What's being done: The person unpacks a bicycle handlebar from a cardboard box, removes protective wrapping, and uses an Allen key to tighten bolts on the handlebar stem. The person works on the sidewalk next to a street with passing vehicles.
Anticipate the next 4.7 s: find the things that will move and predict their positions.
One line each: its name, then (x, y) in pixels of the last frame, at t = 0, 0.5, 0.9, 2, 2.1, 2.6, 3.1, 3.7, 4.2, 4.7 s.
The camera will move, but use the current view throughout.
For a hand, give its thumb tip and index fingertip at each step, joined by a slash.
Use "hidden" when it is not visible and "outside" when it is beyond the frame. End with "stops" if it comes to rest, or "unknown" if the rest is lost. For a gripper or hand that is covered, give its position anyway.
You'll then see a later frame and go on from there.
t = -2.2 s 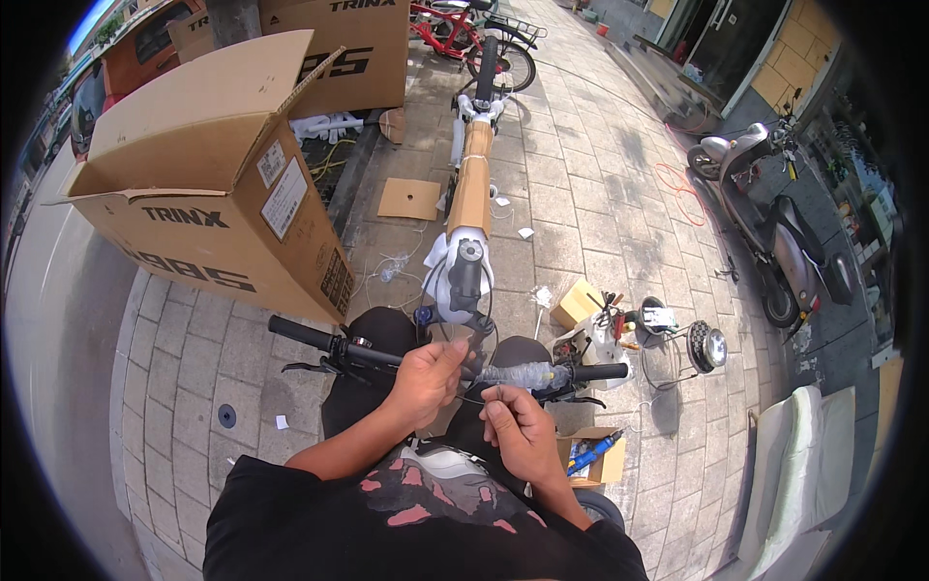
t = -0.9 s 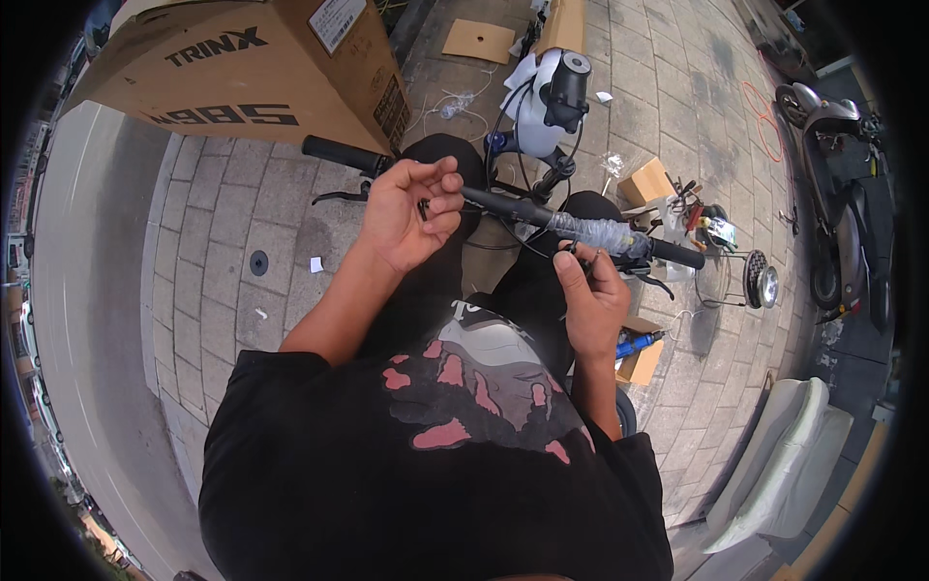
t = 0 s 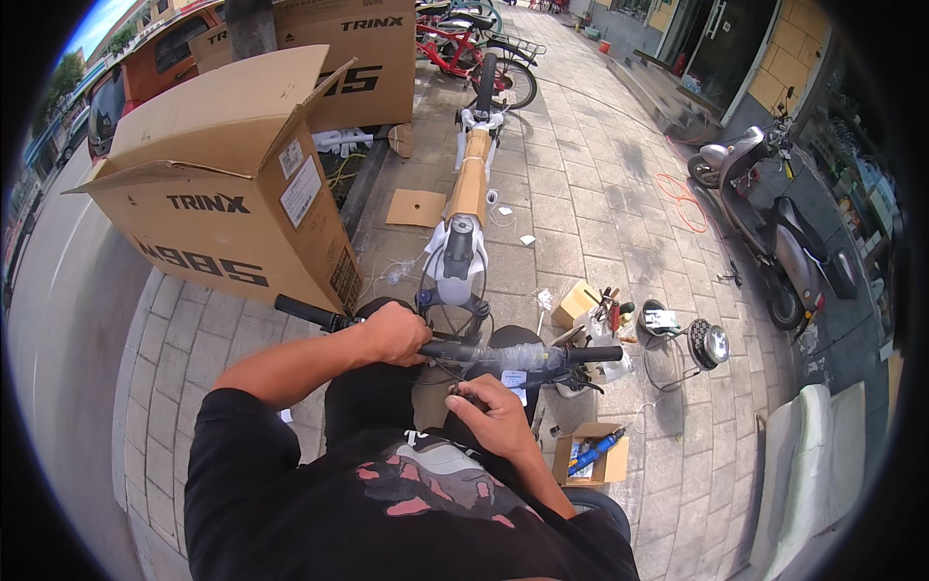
black bicycle handlebar: (453, 353) (459, 248) (462, 253) (471, 290) (475, 288) (496, 279) (492, 264) (500, 262) stops
silver Allen key: hidden hidden hidden (467, 287) (476, 279) (489, 280) (501, 282) hidden hidden hidden
black stem faceplate: (459, 391) (470, 346) (466, 315) (453, 283) (458, 280) hidden hidden hidden hidden hidden
left hand: (423, 363)/(411, 344) (428, 270)/(406, 248) (430, 267)/(411, 244) (411, 278)/(417, 261) (420, 274)/(437, 252) (452, 286)/(475, 276) (474, 309)/(484, 277) (483, 304)/(485, 273) stops
right hand: (452, 403)/(456, 391) (466, 365)/(475, 343) (466, 334)/(473, 315) (462, 299)/(467, 288) (462, 292)/(472, 287) (473, 287)/(488, 279) (480, 281)/(493, 268) (477, 279)/(485, 260) (477, 278)/(480, 261) (476, 278)/(485, 268)

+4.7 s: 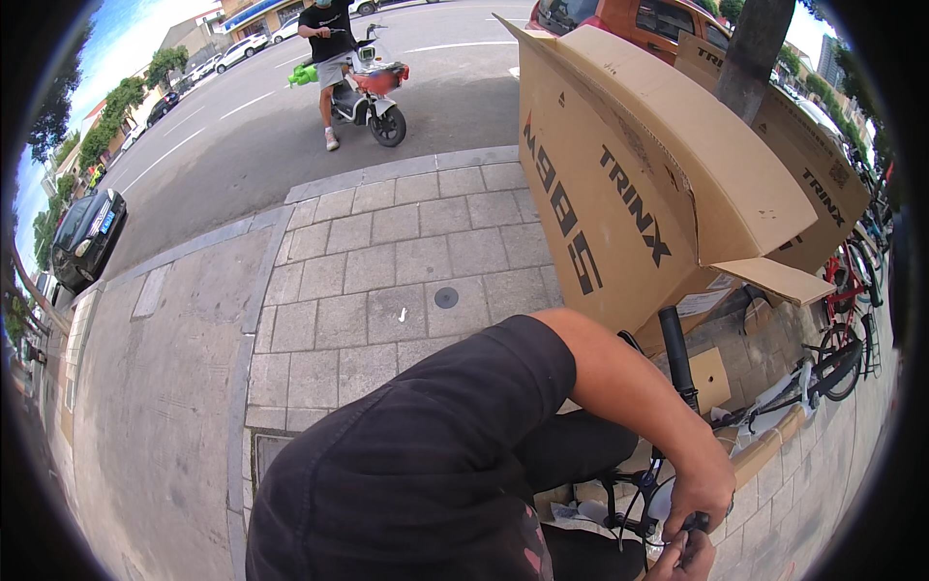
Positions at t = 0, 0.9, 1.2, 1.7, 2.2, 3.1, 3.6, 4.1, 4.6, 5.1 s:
silver Allen key: hidden hidden hidden (683, 554) (676, 546) (680, 561) (632, 575) (587, 546) (573, 535) (581, 557)
left hand: (662, 540)/(686, 524) (661, 535)/(686, 527) (661, 537)/(687, 525) (658, 539)/(690, 521) (664, 523)/(709, 514) (670, 527)/(705, 518) (665, 531)/(704, 520) (662, 537)/(703, 523) (665, 527)/(706, 511) (666, 531)/(709, 516)
right hand: (685, 534)/(694, 531) (684, 531)/(692, 534) (683, 532)/(692, 535) (685, 538)/(695, 537) (674, 541)/(686, 539) (681, 548)/(700, 539) outside/(630, 556) (583, 560)/(594, 547) (566, 553)/(558, 548) (577, 562)/(575, 554)

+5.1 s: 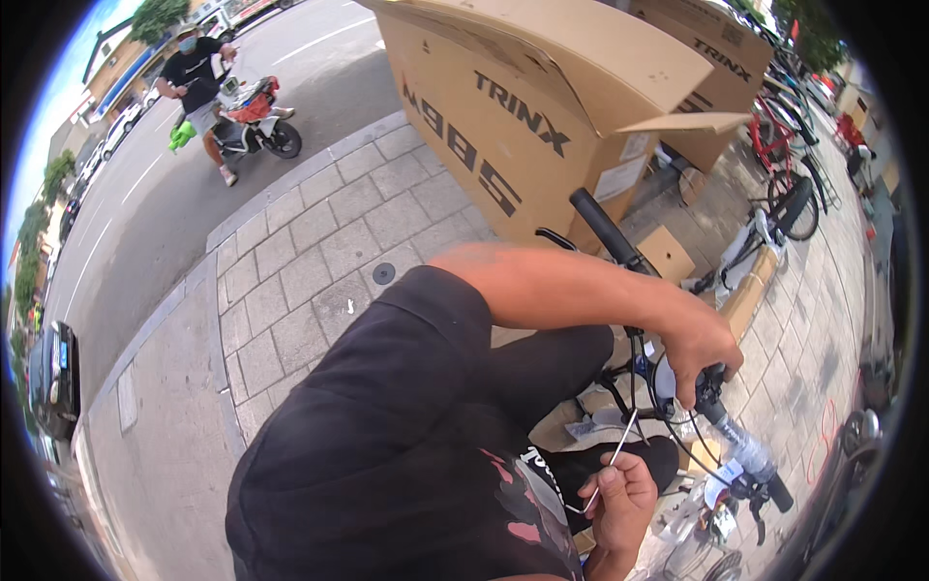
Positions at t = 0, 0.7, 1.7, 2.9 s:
silver Allen key: (611, 460) (653, 442) (656, 440) (668, 442)
right hand: (609, 466)/(604, 460) (663, 443)/(644, 440) (672, 438)/(657, 447) (688, 427)/(677, 417)

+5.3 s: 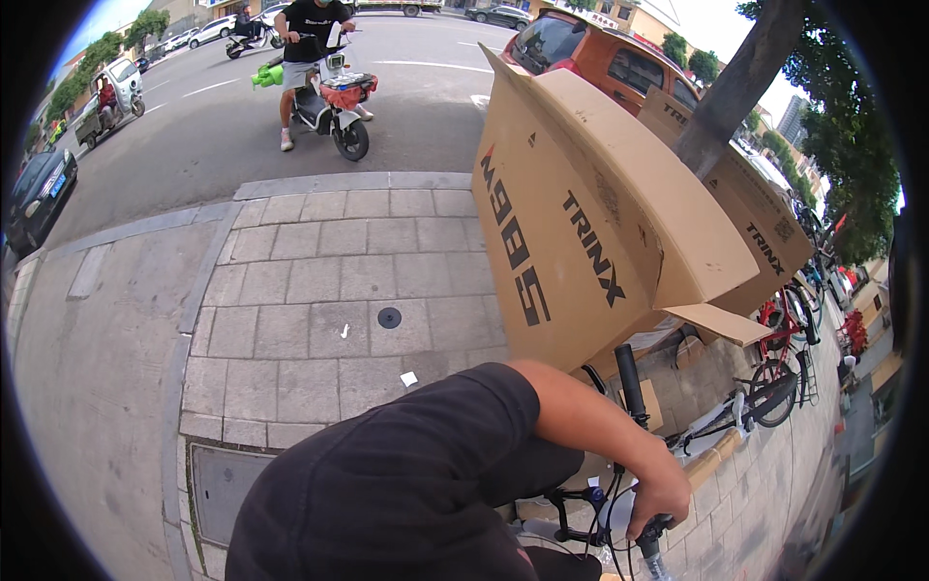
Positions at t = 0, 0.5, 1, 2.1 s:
black bicycle handlebar: (650, 535) (649, 531) (642, 521) (633, 481)
left hand: (626, 537)/(660, 522) (623, 529)/(656, 505) (660, 531)/(680, 498) (555, 420)/(573, 435)

